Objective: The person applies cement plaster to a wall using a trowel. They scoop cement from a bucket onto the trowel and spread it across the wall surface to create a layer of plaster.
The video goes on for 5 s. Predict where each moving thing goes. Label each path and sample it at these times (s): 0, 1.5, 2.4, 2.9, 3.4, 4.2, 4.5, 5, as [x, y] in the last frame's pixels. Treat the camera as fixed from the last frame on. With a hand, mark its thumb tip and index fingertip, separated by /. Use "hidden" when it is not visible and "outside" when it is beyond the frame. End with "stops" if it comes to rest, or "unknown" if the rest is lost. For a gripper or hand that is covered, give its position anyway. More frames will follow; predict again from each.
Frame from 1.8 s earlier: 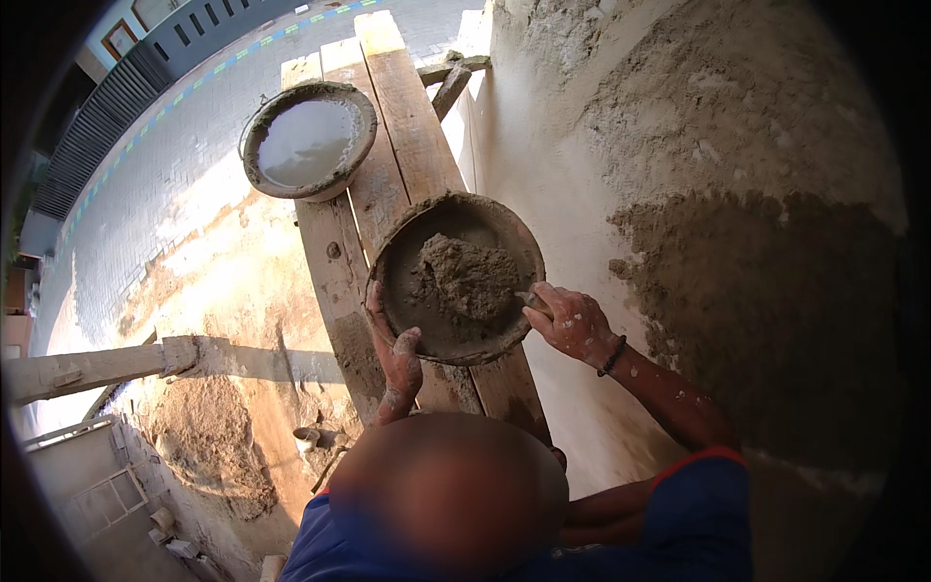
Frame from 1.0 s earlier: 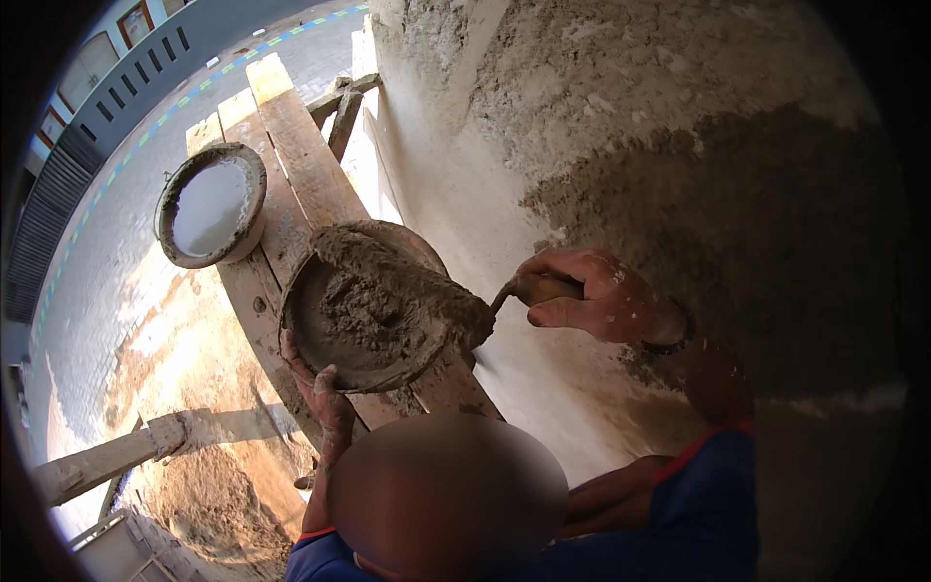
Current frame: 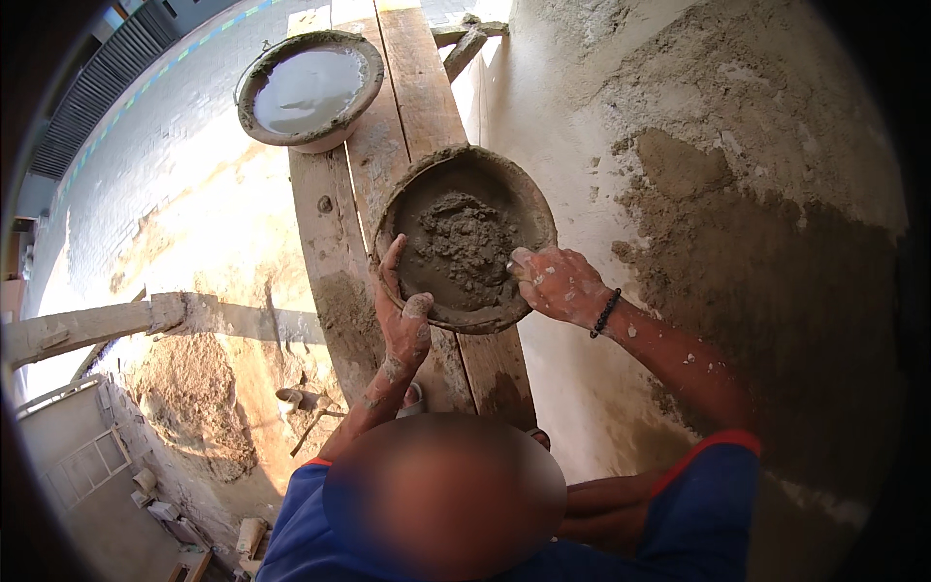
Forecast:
steel trowel with wooden handle: [509, 268] [724, 156] [500, 266] [522, 255] [625, 206] [590, 219] [522, 178] [503, 279]
bucket of cement mortar: [464, 240] [422, 254] [457, 241] [462, 243] [462, 243] [462, 243] [447, 242] [460, 240]
left hand: [427, 301]/[399, 238] [334, 297]/[301, 293] [390, 285]/[375, 252] [343, 270]/[328, 252] [351, 296]/[334, 260] [359, 285]/[338, 263] [340, 282]/[357, 253] [396, 270]/[384, 248]
right hand: [531, 281]/[528, 265] [755, 184]/[757, 169] [520, 286]/[513, 258] [550, 281]/[549, 257] [689, 253]/[683, 189] [632, 249]/[624, 221] [573, 208]/[560, 192] [519, 298]/[513, 277]

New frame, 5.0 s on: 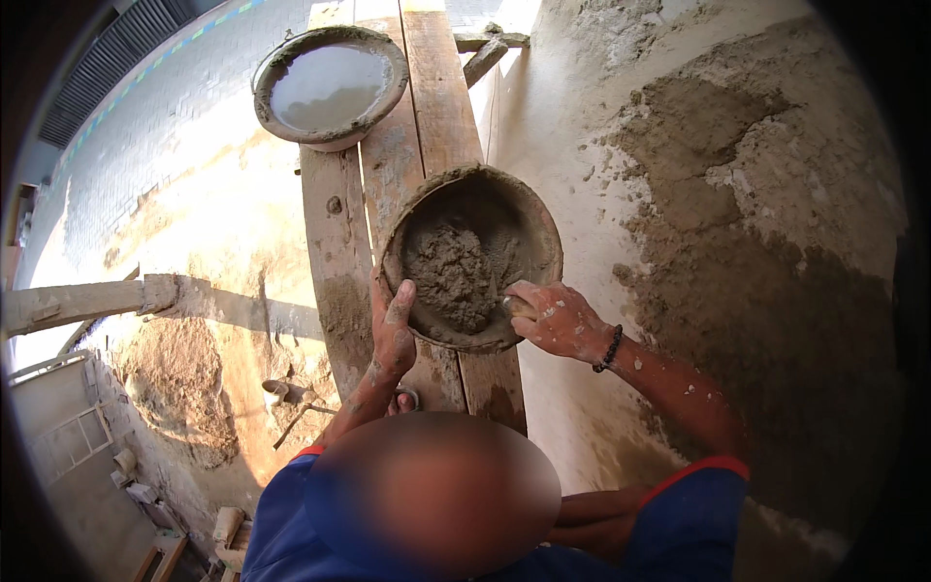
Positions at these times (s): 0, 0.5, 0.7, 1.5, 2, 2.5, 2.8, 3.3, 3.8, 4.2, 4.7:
steel trowel with wooden handle: [508, 298] [507, 284] [523, 278] [713, 260] [539, 296] [528, 297] [541, 289] [790, 295] [628, 292] [518, 298] [525, 302]
bucket of cement mortar: [471, 259] [470, 259] [464, 261] [495, 265] [494, 265] [489, 267] [488, 264] [525, 274] [509, 266] [507, 269] [493, 267]
left hand: [403, 281]/[391, 256] [385, 285]/[374, 257] [373, 286]/[364, 261] [412, 288]/[396, 245] [436, 299]/[407, 261] [431, 300]/[404, 260] [407, 297]/[387, 255] [398, 291]/[379, 252] [424, 296]/[403, 254] [451, 305]/[423, 260] [432, 300]/[409, 254]
right hand: [522, 318]/[518, 297] [539, 319]/[543, 294] [575, 329]/[580, 289] [740, 315]/[744, 281] [556, 311]/[554, 296] [557, 322]/[557, 302] [579, 331]/[583, 303] [793, 321]/[788, 308] [664, 327]/[669, 295] [541, 317]/[539, 297] [554, 330]/[553, 307]

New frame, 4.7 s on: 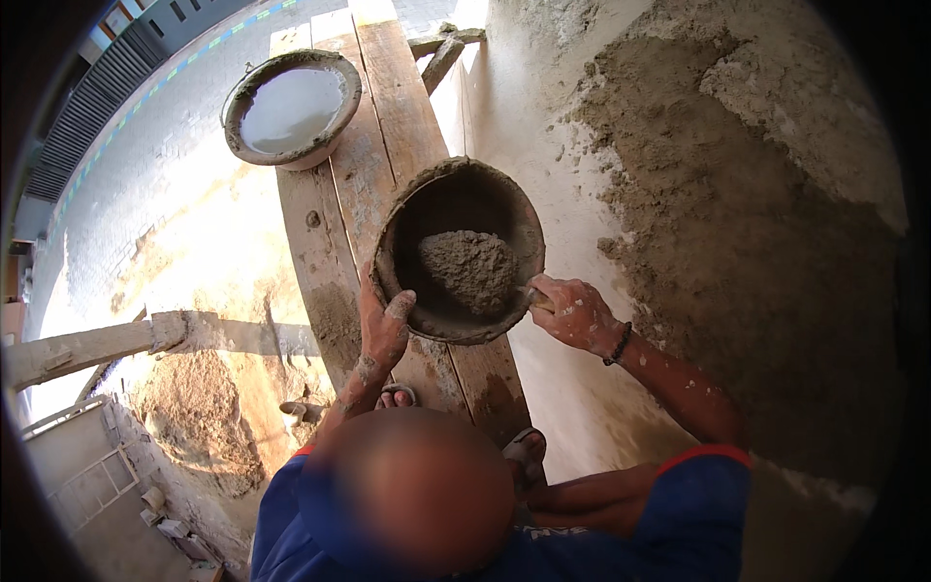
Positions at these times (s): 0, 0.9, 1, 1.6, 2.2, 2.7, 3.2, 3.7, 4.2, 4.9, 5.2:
steel trowel with wooden handle: [506, 285] [828, 132] [856, 144] [537, 215] [511, 273] [624, 161] [781, 57] [598, 191] [712, 187] [776, 336] [880, 226]
bucket of cement mortar: [458, 252] [448, 248] [449, 248] [464, 249] [468, 249] [474, 252] [432, 251] [451, 250] stops
left hand: [410, 294]/[385, 254] [383, 290]/[366, 253] [383, 291]/[366, 254] [414, 291]/[384, 254] [420, 297]/[388, 257] [399, 293]/[369, 258] [386, 297]/[355, 264] [390, 294]/[358, 263] [386, 293]/[370, 256] [389, 289]/[381, 250] [380, 292]/[368, 260]
right hand: [538, 310]/[535, 287] [842, 178]/[847, 168] [856, 183]/[860, 172] [578, 247]/[567, 222] [535, 298]/[534, 281] [686, 218]/[690, 172] [814, 105]/[820, 94] [609, 221]/[618, 210] [723, 230]/[732, 220] [821, 387]/[849, 328] [863, 264]/[860, 252]

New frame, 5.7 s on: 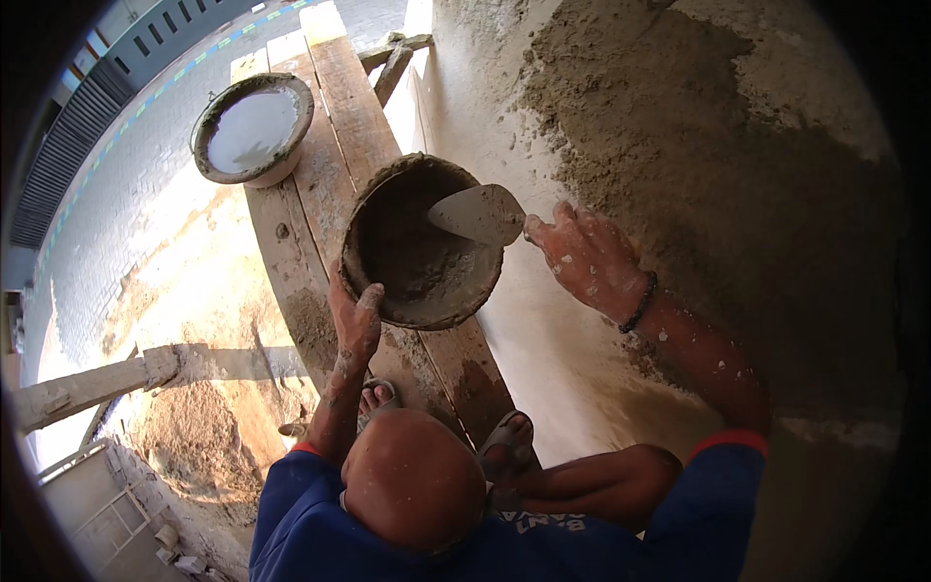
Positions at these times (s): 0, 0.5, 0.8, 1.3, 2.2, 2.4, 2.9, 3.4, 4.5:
steel trowel with wooden handle: [503, 218] [448, 283] [450, 278] [474, 229] [611, 232] [496, 240] [442, 298] [437, 284] [774, 144]
bucket of cement mortar: [423, 243] [415, 247] [403, 246] [360, 260] [382, 243] [373, 265] [400, 270] [385, 264] [340, 270]
left hand: [365, 291]/[337, 256] [381, 293]/[349, 256] [367, 294]/[336, 261] [316, 287]/[301, 260] [349, 300]/[330, 283] [333, 316]/[316, 290] [363, 312]/[349, 269] [327, 305]/[324, 269] [313, 324]/[288, 303]
right hand: [544, 238]/[533, 221] [467, 293]/[461, 275] [473, 293]/[470, 272] [548, 278]/[551, 230] [672, 273]/[671, 239] [551, 261]/[542, 242] [458, 310]/[451, 293] [470, 306]/[466, 282] [775, 149]/[774, 129]

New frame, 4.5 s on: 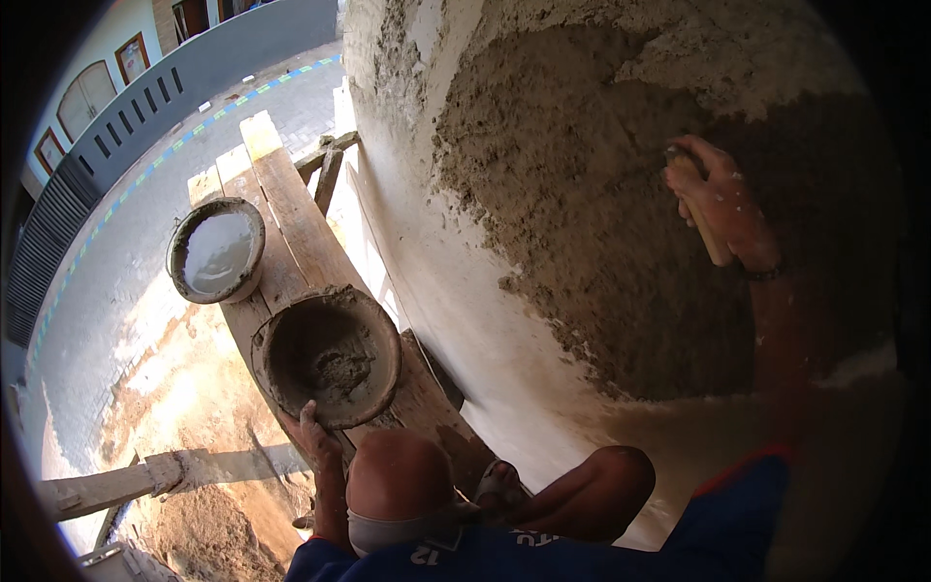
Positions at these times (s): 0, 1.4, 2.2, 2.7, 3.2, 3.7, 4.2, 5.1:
steel trowel with wooden handle: [672, 163] [625, 74] [585, 110] [472, 146] [555, 129] [584, 93] [652, 37] [405, 309]
bucket of cement mortar: [329, 358] [323, 358] [325, 362] [341, 357] [337, 357] [311, 360] [357, 343] [364, 360]
left hand: [311, 405]/[288, 389] [308, 409]/[280, 397] [317, 412]/[291, 398] [326, 406]/[298, 389] [323, 407]/[296, 391] [316, 406]/[287, 392] [325, 398]/[298, 385] [324, 394]/[305, 362]
right hand: [671, 169]/[672, 147] [687, 137]/[691, 97] [620, 132]/[622, 119] [485, 172]/[493, 162] [571, 158]/[579, 145] [667, 162]/[674, 122] [680, 54]/[669, 50] [414, 317]/[411, 310]

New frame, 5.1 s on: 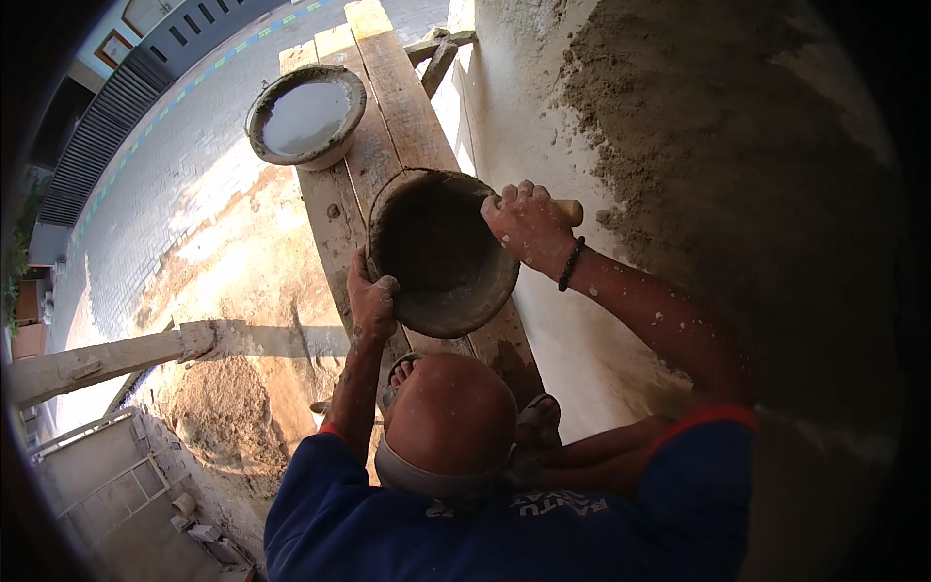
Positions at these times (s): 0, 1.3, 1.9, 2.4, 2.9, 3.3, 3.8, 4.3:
steel trowel with wooden handle: [502, 208] [495, 276] [768, 181] hidden [616, 209] [576, 277] [635, 267] hidden
bucket of cement mortar: [442, 253] [456, 252] [461, 249] [448, 244] [521, 237] [573, 247] [595, 232] [705, 127]
left hand: [391, 281]/[377, 244] [408, 277]/[397, 237] [395, 269]/[377, 228] [380, 264]/[364, 231] [454, 223]/[459, 160] [515, 224]/[521, 155] [531, 211]/[540, 145] [613, 78]/[580, 3]
right hand: [510, 219]/[508, 211] [522, 298]/[523, 277] [819, 257]/[817, 179] unknown

